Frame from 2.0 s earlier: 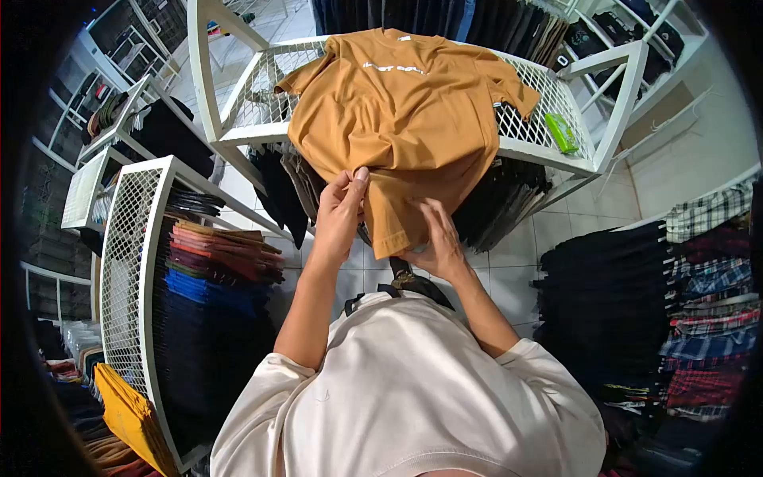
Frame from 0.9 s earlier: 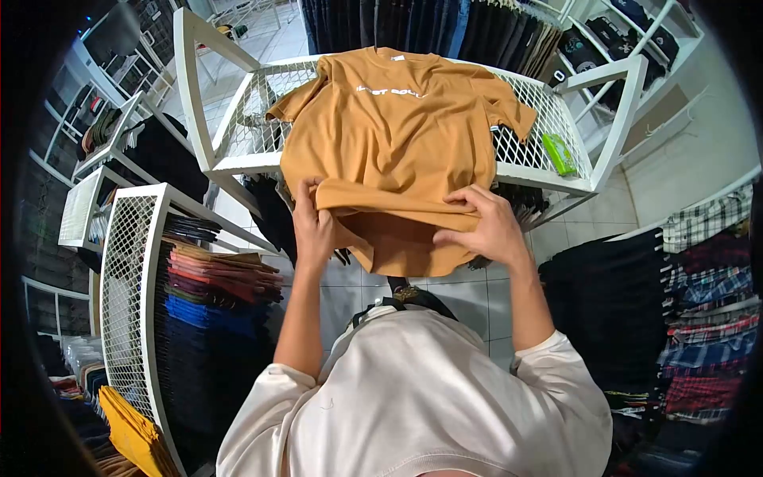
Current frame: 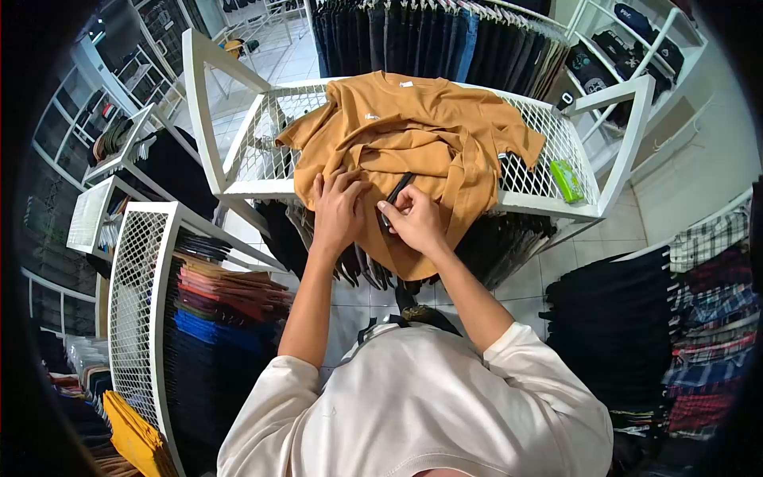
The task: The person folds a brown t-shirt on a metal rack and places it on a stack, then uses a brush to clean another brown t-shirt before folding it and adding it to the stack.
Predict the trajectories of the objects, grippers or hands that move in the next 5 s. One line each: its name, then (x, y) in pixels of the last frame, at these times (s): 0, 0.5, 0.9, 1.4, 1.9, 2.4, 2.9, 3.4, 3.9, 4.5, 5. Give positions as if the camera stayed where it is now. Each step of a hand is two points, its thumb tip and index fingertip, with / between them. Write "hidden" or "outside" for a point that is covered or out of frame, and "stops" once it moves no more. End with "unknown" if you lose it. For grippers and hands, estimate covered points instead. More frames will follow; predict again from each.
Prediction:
brown "LOST SOULS" t-shirt: (399, 149) (397, 153) (400, 158) (400, 158) (400, 158) (400, 158) (400, 158) (400, 158) (400, 158) (407, 161) (404, 180)
black plastic hanger: (399, 188) (413, 207) (363, 216) (246, 281) (221, 272) (194, 263) (190, 256) (198, 260) hidden hidden hidden
left hand: (358, 198)/(366, 185) (365, 217)/(355, 210) (357, 255)/(361, 254) (234, 293)/(219, 282) (248, 288)/(245, 279) (207, 277)/(209, 269) (193, 270)/(195, 262) (219, 278)/(223, 273) (306, 263)/(305, 251) (337, 173)/(323, 161) (297, 161)/(307, 161)
right hand: (380, 206)/(398, 214) (432, 317)/(445, 297) (416, 264)/(424, 250) (327, 284)/(314, 276) (264, 283)/(260, 275) (211, 270)/(208, 265) (204, 260)/(202, 256) (221, 268)/(220, 259) (332, 255)/(326, 241) (470, 181)/(484, 179) (512, 170)/(510, 168)

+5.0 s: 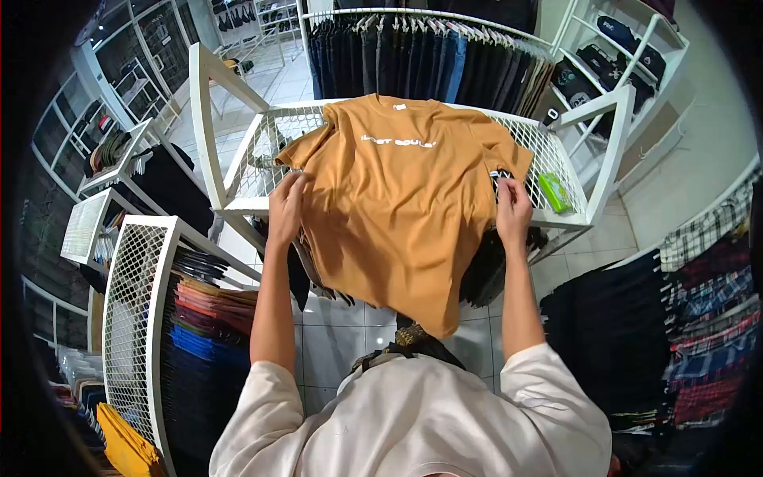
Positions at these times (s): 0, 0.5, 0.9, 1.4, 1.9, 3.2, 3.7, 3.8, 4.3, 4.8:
brown "LOST SOULS" t-shirt: (399, 197) (399, 189) (398, 174) (391, 172) (395, 249) (318, 264) (405, 259) (413, 238) (367, 172) (332, 230)
left hand: (300, 177)/(309, 178) (345, 100)/(335, 97) (335, 79)/(331, 79) (211, 55)/(208, 38) (248, 232)/(227, 204) (170, 250)/(233, 207) (372, 183)/(391, 162) (411, 162)/(427, 127) (360, 47)/(379, 24) (159, 70)/(173, 57)
right hand: (503, 183)/(501, 182) (451, 106)/(454, 105) (457, 82)/(463, 81) (581, 74)/(578, 66) (612, 161)/(608, 155) (439, 211)/(424, 194) (446, 233)/(461, 200) (468, 264)/(492, 219) (396, 279)/(404, 262) (492, 275)/(499, 276)

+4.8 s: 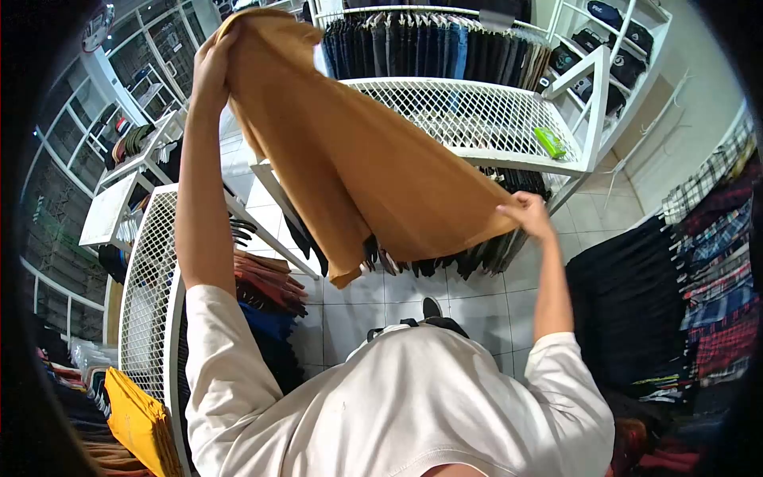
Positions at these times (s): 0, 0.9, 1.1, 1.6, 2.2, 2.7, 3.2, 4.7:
brown "LOST SOULS" t-shirt: (358, 173) (394, 96) (401, 84) (406, 123) (400, 142) (401, 141) (407, 133) (423, 100)
left hand: (235, 26)/(242, 21) (237, 23)/(231, 18) outside (316, 57)/(318, 61) (294, 103)/(299, 93) (300, 90)/(302, 89) (306, 87)/(306, 82) (287, 97)/(295, 99)
right hand: (500, 208)/(507, 210) (581, 59)/(575, 59) (528, 20)/(526, 25) (499, 74)/(499, 76) (508, 92)/(510, 90) (510, 92)/(512, 94) (505, 86)/(509, 85) (543, 133)/(542, 128)

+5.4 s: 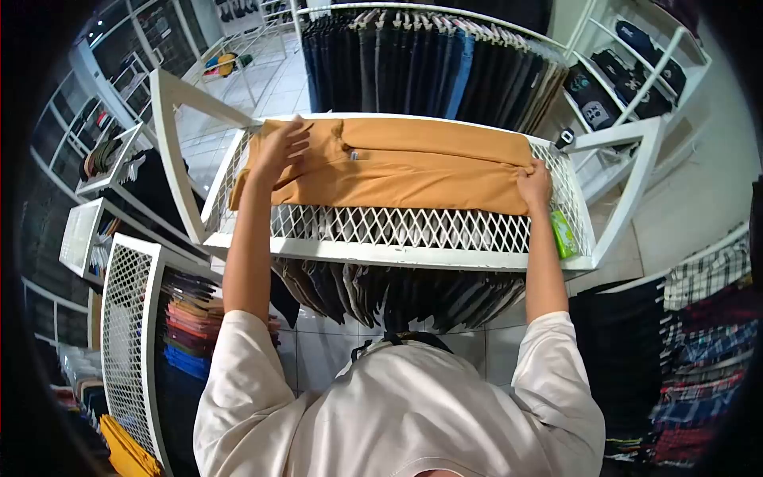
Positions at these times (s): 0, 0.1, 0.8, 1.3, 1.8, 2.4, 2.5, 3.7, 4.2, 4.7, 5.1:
brown "LOST SOULS" t-shirt: (393, 165) (384, 166) (369, 168) (401, 168) (424, 170) (358, 151) (335, 154) (284, 148) (374, 74) (402, 215) (383, 232)
left hand: (297, 117)/(302, 128) (288, 149)/(286, 149) (256, 203)/(245, 195) (501, 235)/(499, 224) (538, 206)/(534, 202) (308, 163)/(319, 169) (274, 170)/(284, 174) (221, 167)/(216, 170) (268, 125)/(263, 107) (334, 280)/(311, 261) (364, 296)/(391, 278)
right hand: (519, 169)/(530, 162) (517, 169)/(531, 161) (510, 187)/(517, 178) (522, 151)/(524, 146) (521, 139)/(518, 134) (385, 82)/(380, 81) (341, 81)/(342, 81) (277, 87)/(285, 80) (473, 61)/(475, 24) (472, 267)/(466, 256) (408, 309)/(401, 295)

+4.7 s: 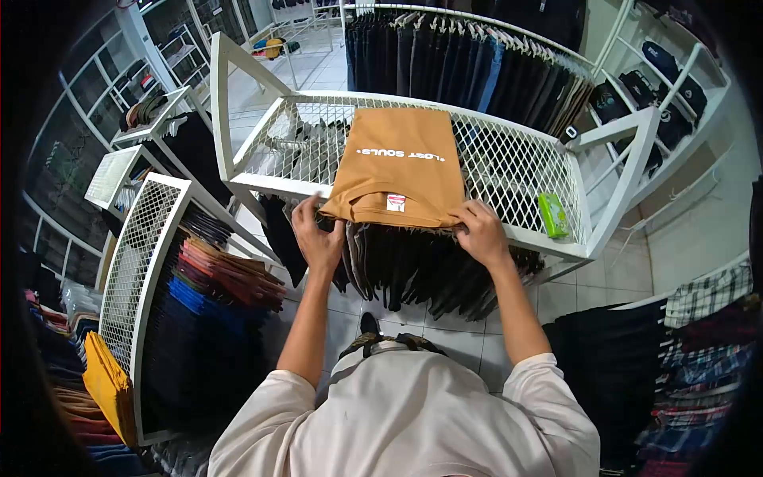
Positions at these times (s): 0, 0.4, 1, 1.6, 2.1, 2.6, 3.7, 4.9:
brown "LOST SOULS" t-shirt: (399, 167) (382, 179) (363, 176) (354, 198) (351, 207) (283, 262) (96, 397) (101, 395)
left hand: (334, 217)/(317, 195) (355, 231)/(385, 227) (326, 224)/(325, 214) (322, 220)/(311, 211) (309, 223)/(302, 215) (238, 284)/(237, 265) unknown
right hand: (460, 227)/(454, 214) (394, 252)/(388, 236) (450, 175)/(455, 161) (383, 151)/(392, 144) (371, 161)/(383, 159) (300, 218)/(303, 218) (74, 365)/(75, 360) (97, 394)/(90, 382)

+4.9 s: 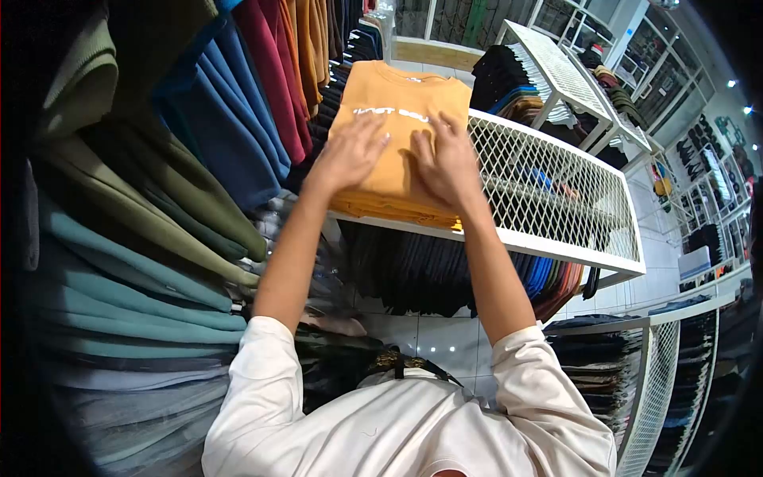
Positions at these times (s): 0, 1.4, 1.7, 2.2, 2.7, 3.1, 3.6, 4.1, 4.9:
brown printed t-shirt with hanger: hidden hidden hidden (572, 280) (572, 280) (575, 272) (573, 269) (578, 272) (579, 314)
left hand: (385, 139)/(380, 116) (370, 133)/(364, 119) (370, 221)/(359, 192) (532, 318)/(534, 301) (581, 289)/(584, 280) (573, 284)/(585, 271) (569, 284)/(582, 271) (566, 285)/(581, 270) (561, 298)/(575, 280)
right hand: (419, 138)/(432, 118) (415, 141)/(431, 126) (450, 223)/(462, 199) (554, 308)/(559, 299) (591, 286)/(591, 281) (573, 282)/(578, 277) (572, 274)/(573, 272) (578, 282)/(577, 278) (576, 352)/(579, 347)

